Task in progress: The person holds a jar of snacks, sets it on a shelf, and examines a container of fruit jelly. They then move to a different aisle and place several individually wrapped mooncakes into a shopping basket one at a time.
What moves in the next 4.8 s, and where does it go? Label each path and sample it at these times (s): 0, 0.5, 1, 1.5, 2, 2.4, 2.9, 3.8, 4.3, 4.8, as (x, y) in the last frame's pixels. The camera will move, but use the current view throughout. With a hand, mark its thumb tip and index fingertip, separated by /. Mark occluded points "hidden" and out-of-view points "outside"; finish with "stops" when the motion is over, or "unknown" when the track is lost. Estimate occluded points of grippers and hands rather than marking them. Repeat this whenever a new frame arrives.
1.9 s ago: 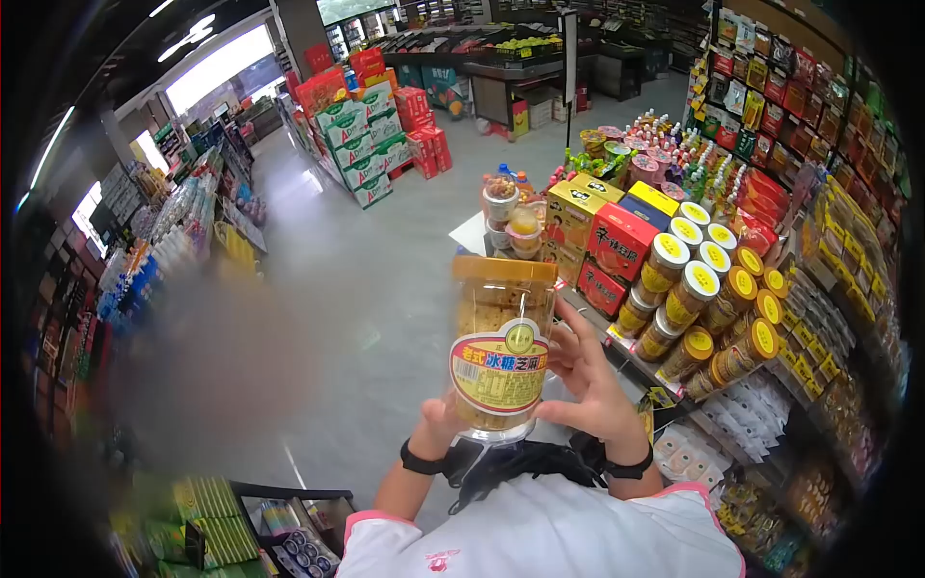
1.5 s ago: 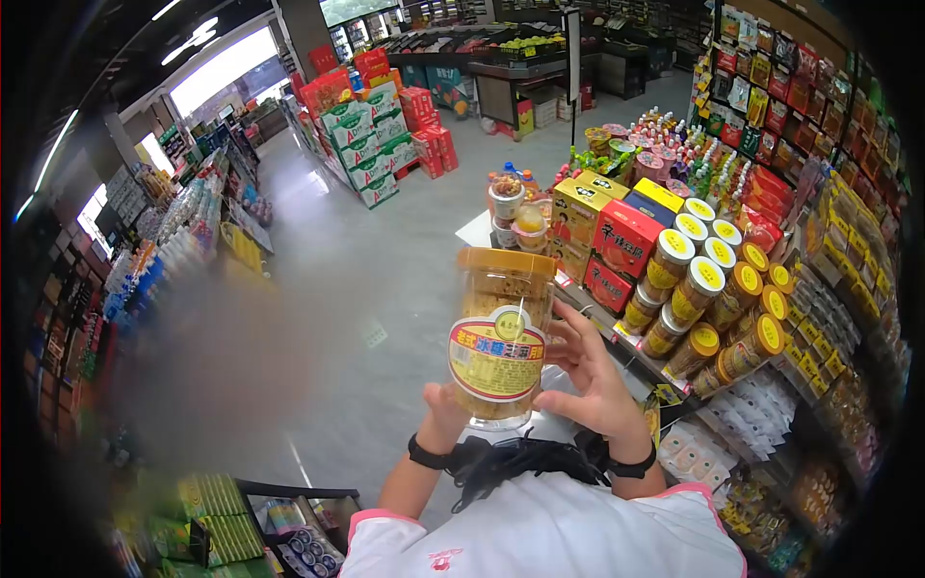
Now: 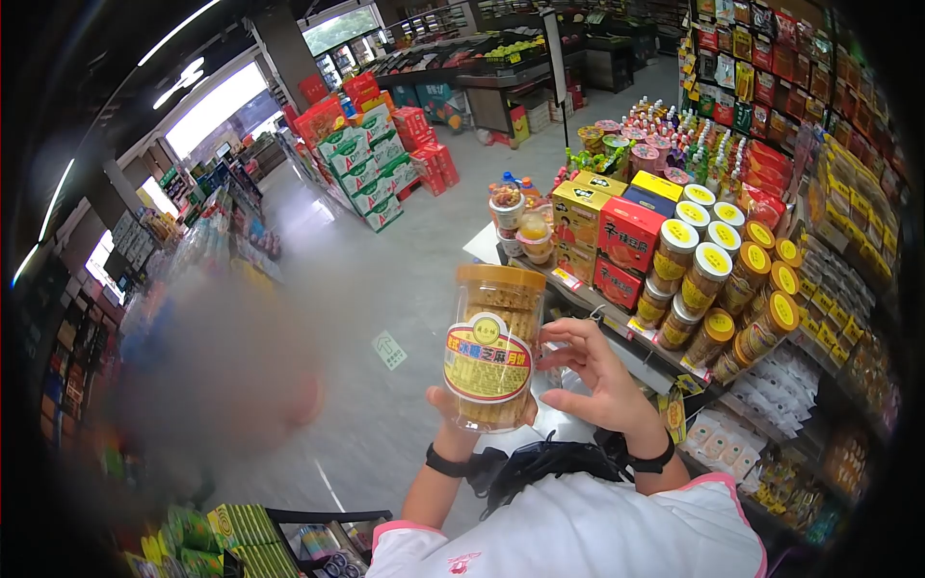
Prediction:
clear mooncake jar with orange lid: (494, 347) (519, 372) (559, 373) (582, 356) (640, 341) (651, 329) (683, 357) (749, 302) (735, 299) (733, 300)
left hand: (414, 394)/(505, 331) (422, 407)/(542, 376) (532, 440)/(558, 373) (589, 415)/(564, 344) (606, 381)/(602, 315) (635, 368)/(626, 308) (658, 378)/(665, 328) (698, 355)/(700, 347) (635, 355)/(634, 349) (607, 382)/(608, 375)
right hand: (544, 402)/(551, 326) (551, 406)/(565, 338) (623, 333)/(574, 297) (650, 302)/(597, 291) (721, 355)/(683, 271) (683, 344)/(693, 273) (722, 364)/(722, 291) (748, 305)/(760, 260) (729, 299)/(746, 266) (726, 294)/(748, 271)

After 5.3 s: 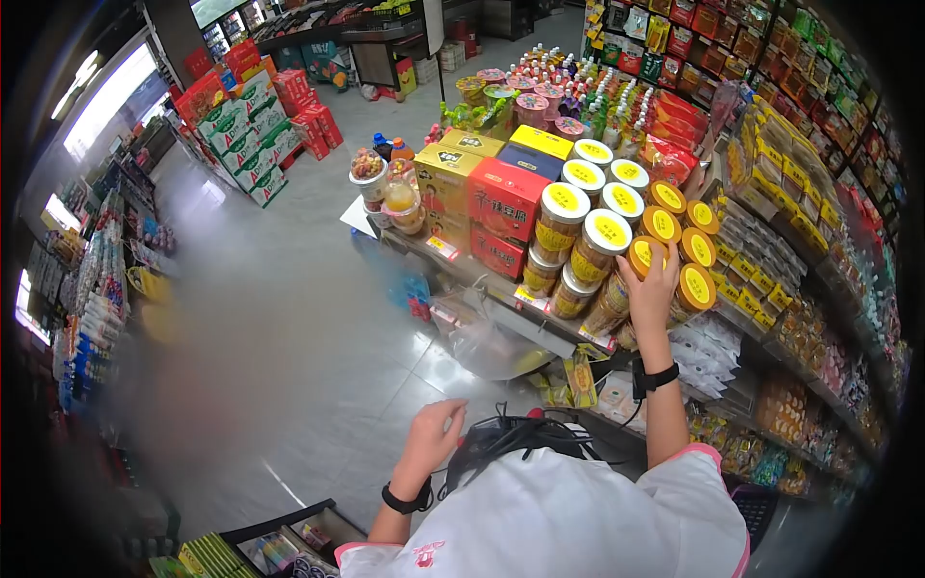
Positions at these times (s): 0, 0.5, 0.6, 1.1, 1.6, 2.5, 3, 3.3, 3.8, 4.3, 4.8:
left hand: (462, 414)/(464, 403) (418, 432)/(419, 423) (409, 434)/(409, 425) (374, 457)/(374, 448) (375, 442)/(373, 432) (326, 383)/(321, 377) (315, 297)/(314, 291) (311, 229)/(313, 213) (355, 154)/(364, 141) (358, 155)/(366, 146) (361, 156)/(369, 147)
right hand: (625, 262)/(656, 244) (689, 312)/(718, 307) (669, 314)/(699, 307) (648, 314)/(691, 309) (644, 315)/(686, 305) (474, 213)/(477, 186) (388, 213)/(390, 192) (377, 197)/(385, 168) (381, 204)/(385, 173) (383, 202)/(387, 175) (383, 204)/(394, 171)

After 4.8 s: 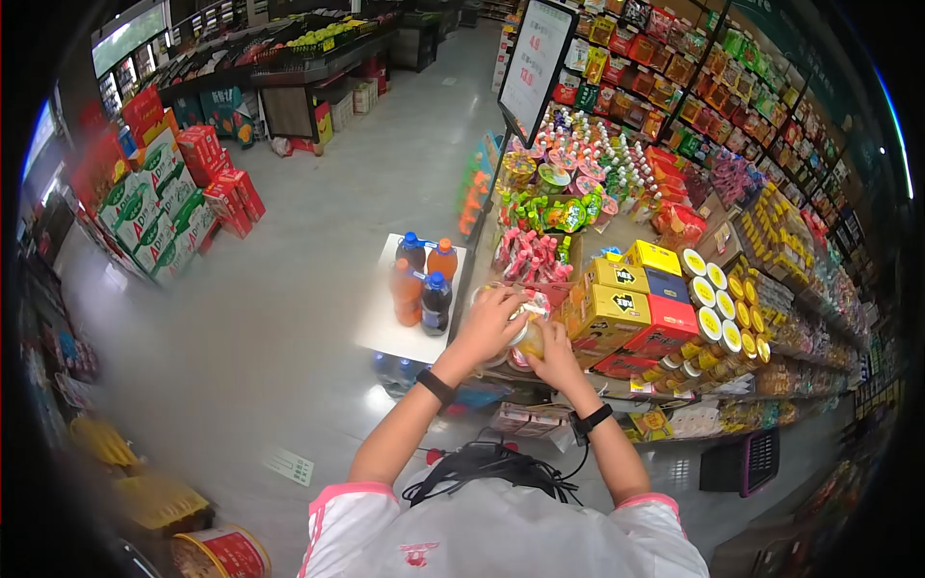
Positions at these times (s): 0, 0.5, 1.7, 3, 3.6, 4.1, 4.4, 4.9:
clear yellow fruit jelly cup: (530, 338) (527, 338) (536, 334) (554, 367) (544, 383) (525, 372) (522, 374) (518, 402)
left hand: (526, 317)/(524, 299) (529, 317)/(529, 299) (528, 320)/(527, 302) (566, 412)/(566, 322) (549, 436)/(565, 337) (557, 421)/(555, 342) (555, 412)/(550, 348) (542, 392)/(529, 374)
right hand: (527, 358)/(539, 318) (517, 358)/(535, 316) (524, 351)/(551, 318) (611, 375)/(562, 347) (569, 428)/(580, 351) (581, 418)/(539, 364) (551, 434)/(565, 348) (530, 457)/(560, 366)

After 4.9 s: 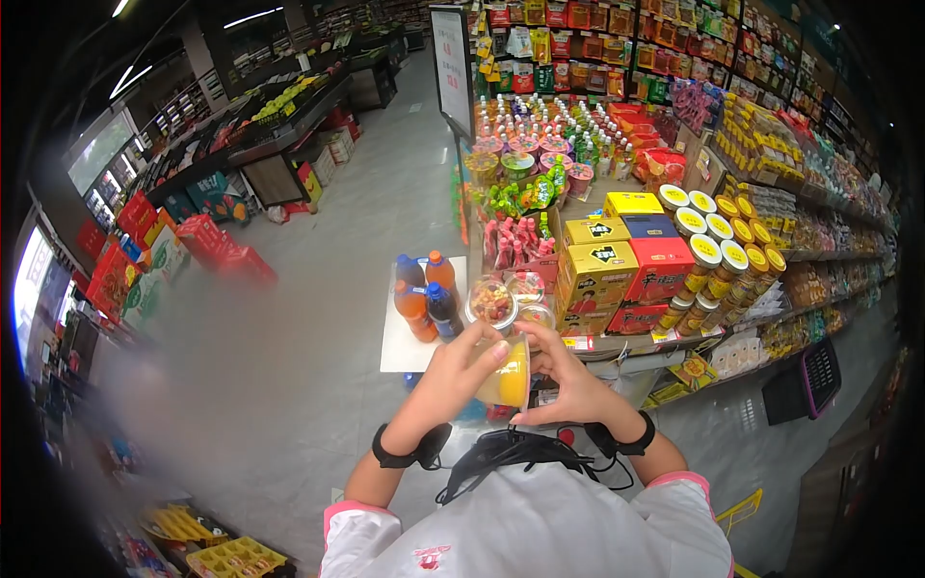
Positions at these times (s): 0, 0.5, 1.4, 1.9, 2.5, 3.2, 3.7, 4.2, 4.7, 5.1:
clear yellow fruit jelly cup: (504, 371) (516, 374) (524, 365) (516, 369) (517, 369) (524, 380) (522, 370) (531, 368) stops
left hand: (504, 350)/(497, 339) (507, 370)/(500, 355) (526, 399)/(509, 333) (515, 404)/(508, 333) (522, 405)/(516, 332) (527, 414)/(527, 345) (525, 401)/(504, 331) (530, 415)/(509, 329) (518, 396)/(512, 324) (509, 394)/(511, 337)
right hand: (516, 418)/(519, 323) (543, 378)/(518, 336) (564, 350)/(517, 347) (533, 414)/(529, 330) (536, 389)/(526, 344) (560, 336)/(516, 401) (532, 435)/(511, 403) (521, 418)/(514, 362) (527, 391)/(530, 354) (525, 380)/(529, 353)

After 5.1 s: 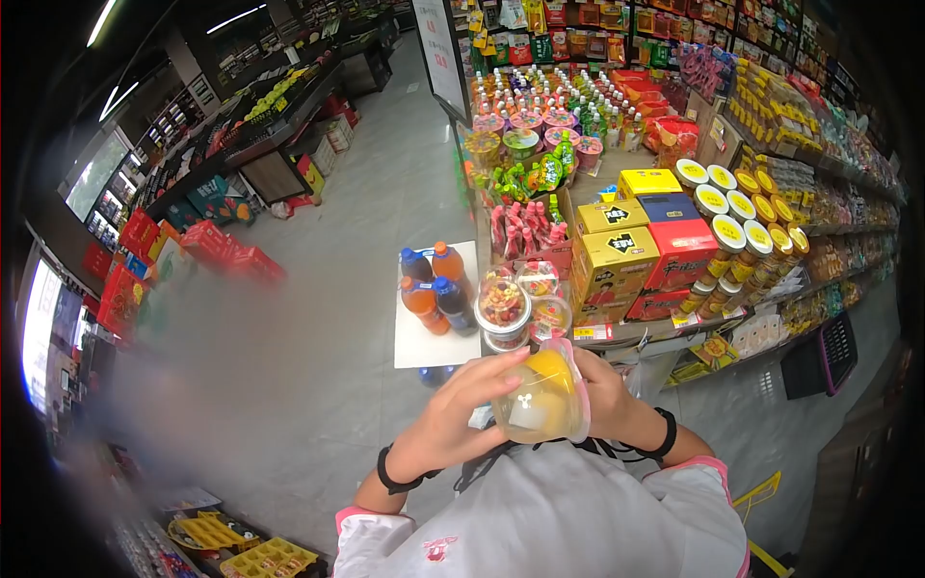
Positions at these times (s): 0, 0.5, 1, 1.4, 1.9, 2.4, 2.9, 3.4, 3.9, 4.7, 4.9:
clear yellow fruit jelly cup: (542, 394) (540, 389) (522, 374) (534, 368) (526, 377) (526, 376) (534, 378) (531, 390) (507, 385) (555, 336) (568, 324)
left hand: (522, 425)/(521, 375) (522, 424)/(518, 368) (528, 416)/(493, 331) (530, 413)/(503, 337) (535, 407)/(512, 376) (517, 376)/(517, 378) (527, 391)/(529, 408) (505, 392)/(531, 383) (497, 388)/(508, 371) (527, 326)/(549, 326) (537, 316)/(559, 324)
right hand: (540, 405)/(543, 378) (541, 400)/(544, 373) (533, 417)/(538, 393) (550, 413)/(557, 385) (539, 427)/(551, 380) (535, 409)/(546, 380) (551, 400)/(558, 393) (548, 426)/(551, 417) (533, 421)/(535, 411) (568, 367)/(563, 300) (582, 349)/(569, 289)

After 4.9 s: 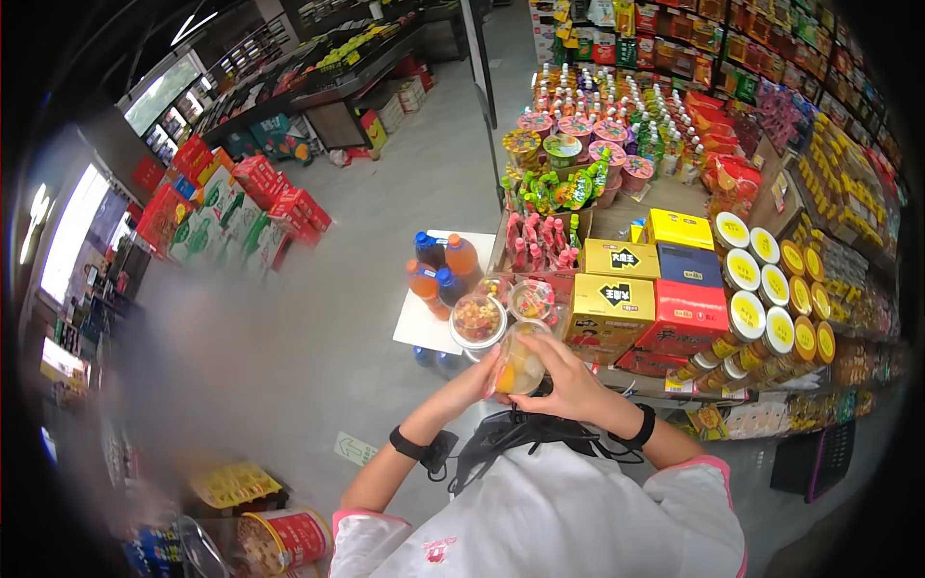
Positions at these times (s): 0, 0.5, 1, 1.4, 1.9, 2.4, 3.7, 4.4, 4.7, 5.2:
clear yellow fruit jelly cup: (519, 366) (528, 346) (528, 342) (526, 341) (523, 341) (528, 341) (534, 342) (538, 350) hidden hidden
white snack cup with clear domed lid: (477, 321) (477, 321) (477, 321) (477, 321) (477, 321) (477, 321) (457, 311) (488, 323) (517, 333) (481, 318)
left hand: (494, 346)/(521, 359) (503, 359)/(517, 359) (508, 356)/(518, 361) (518, 363)/(518, 367) (514, 363)/(517, 363) (516, 365)/(517, 369) (470, 334)/(467, 312) (513, 357)/(473, 317) (516, 364)/(489, 317) (468, 355)/(450, 304)
right hand: (518, 398)/(521, 335) (542, 372)/(535, 328) (538, 365)/(537, 323) (528, 359)/(532, 317) (525, 361)/(526, 318) (525, 360)/(524, 315) (529, 365)/(526, 319) (527, 373)/(541, 311) (524, 375)/(543, 295) (481, 358)/(507, 283)

